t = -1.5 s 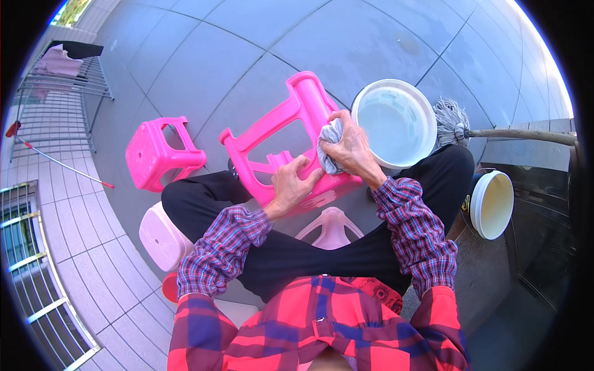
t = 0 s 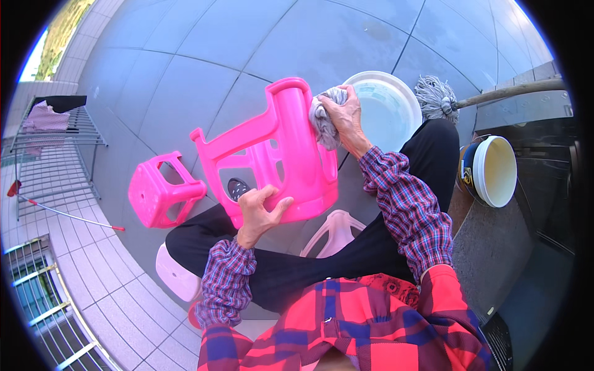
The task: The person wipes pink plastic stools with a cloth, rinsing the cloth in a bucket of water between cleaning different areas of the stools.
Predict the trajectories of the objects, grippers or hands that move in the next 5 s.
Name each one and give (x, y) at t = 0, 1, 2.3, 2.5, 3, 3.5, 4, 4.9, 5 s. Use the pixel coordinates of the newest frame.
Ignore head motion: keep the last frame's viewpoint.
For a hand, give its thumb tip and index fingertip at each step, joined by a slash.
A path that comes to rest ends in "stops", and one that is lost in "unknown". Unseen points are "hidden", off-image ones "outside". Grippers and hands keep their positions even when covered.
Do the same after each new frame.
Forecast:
large bright pink plastic stool: (274, 156) (260, 145) (264, 139) (268, 137) (269, 153) (254, 147) (254, 142) (274, 147) (272, 148)
grey cleaning cloth: (326, 116) (303, 152) (309, 136) (321, 120) (329, 91) (294, 141) (307, 152) (323, 101) (318, 95)
left hand: (289, 199)/(273, 196) (260, 183)/(253, 188) (270, 183)/(258, 189) (285, 190)/(267, 191) (296, 202)/(281, 201) (241, 172)/(239, 185) (235, 170)/(232, 182) (237, 190)/(232, 200) (228, 188)/(234, 190)
right hand: (318, 97)/(328, 90) (300, 161)/(291, 134) (294, 142)/(297, 114) (303, 111)/(324, 94) (319, 85)/(334, 68) (293, 149)/(305, 129) (300, 150)/(307, 136) (315, 99)/(322, 82) (309, 98)/(316, 79)

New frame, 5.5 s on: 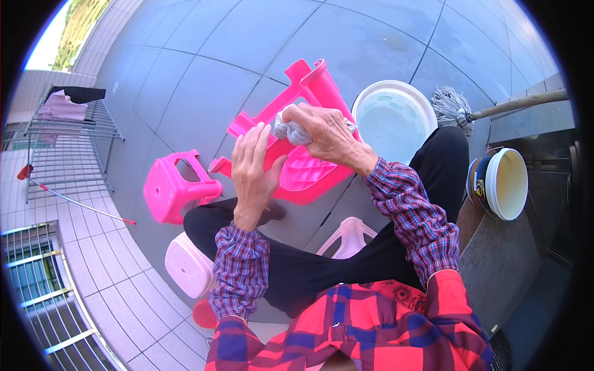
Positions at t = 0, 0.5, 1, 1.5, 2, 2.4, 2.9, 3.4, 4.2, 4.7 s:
large bright pink plastic stool: (292, 144) (299, 169) (296, 152) (289, 149) (292, 151) (291, 145) (300, 160) (287, 152) (285, 155) (284, 158)
grey cleaning cloth: (291, 128) (301, 115) (310, 127) (304, 143) (303, 130) (304, 119) (324, 93) (342, 130) (323, 150) (303, 143)
left hand: (276, 150)/(266, 137) (289, 164)/(280, 162) (285, 160)/(277, 155) (297, 167)/(288, 160) (292, 167)/(284, 158) (286, 163)/(276, 156) (299, 171)/(283, 168) (267, 160)/(250, 163) (279, 159)/(268, 153) (302, 159)/(293, 146)
right hand: (300, 132)/(292, 117) (303, 121)/(306, 103) (305, 137)/(310, 119) (303, 155)/(301, 142) (306, 138)/(304, 125) (305, 132)/(305, 118) (322, 110)/(317, 99) (347, 148)/(341, 135) (316, 137)/(315, 127) (306, 153)/(298, 136)

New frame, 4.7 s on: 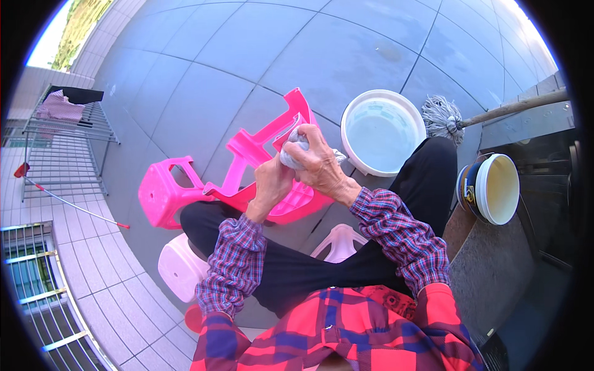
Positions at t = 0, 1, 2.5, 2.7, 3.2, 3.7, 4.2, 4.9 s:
large bright pink plastic stool: (277, 165) (288, 177) (289, 157) (292, 161) (296, 164) (301, 170) (293, 172) (303, 173)
grey cleaning cloth: (295, 150) (297, 152) (321, 142) (311, 149) (297, 164) (304, 178) (303, 181) (299, 163)
left hand: (294, 166)/(285, 153) (262, 162)/(262, 164) (220, 155)/(228, 172) (229, 168)/(240, 167) (256, 173)/(249, 159) (289, 196)/(282, 188) (291, 195)/(285, 185) (294, 203)/(281, 193)
right hand: (297, 160)/(290, 144) (301, 160)/(294, 147) (314, 134)/(316, 134) (317, 126)/(313, 125) (295, 148)/(299, 144) (294, 165)/(301, 160) (301, 177)/(304, 160) (298, 162)/(303, 151)

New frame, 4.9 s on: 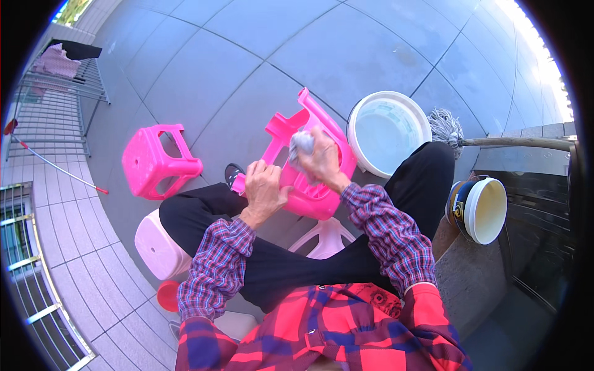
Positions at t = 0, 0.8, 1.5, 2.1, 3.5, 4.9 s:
large bright pink plastic stool: (304, 160) (305, 161) (287, 148) (294, 110) (307, 109) (264, 117)
grey cleaning cloth: (302, 148) (341, 126) (383, 138) (381, 95) (360, 97) (376, 156)
left hand: (290, 189)/(278, 176) (280, 190)/(272, 175) (275, 142)/(262, 142) (321, 137)/(316, 132) (285, 97)/(281, 109) (218, 127)/(226, 126)
right hand: (301, 147)/(308, 137) (342, 119)/(353, 112) (383, 130)/(390, 123) (382, 89)/(385, 82) (355, 109)/(357, 91) (377, 152)/(377, 142)

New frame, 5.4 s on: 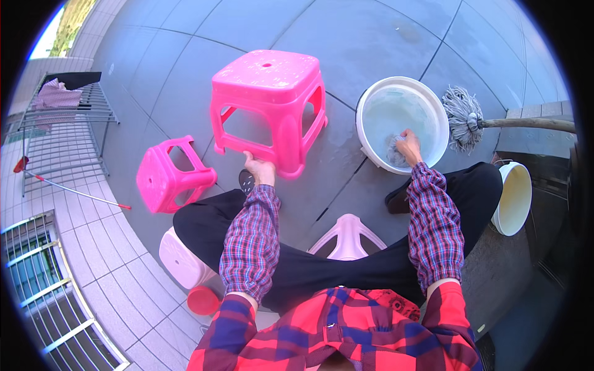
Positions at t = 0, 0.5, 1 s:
large bright pink plastic stool: (269, 109) (273, 120) (292, 129)
grey cleaning cloth: (396, 150) (382, 132) (389, 143)
left hand: (239, 150)/(250, 142) (279, 166)/(292, 163) (303, 165)/(308, 169)
right hand: (397, 141)/(399, 135) (389, 127)/(393, 119) (396, 142)/(397, 133)

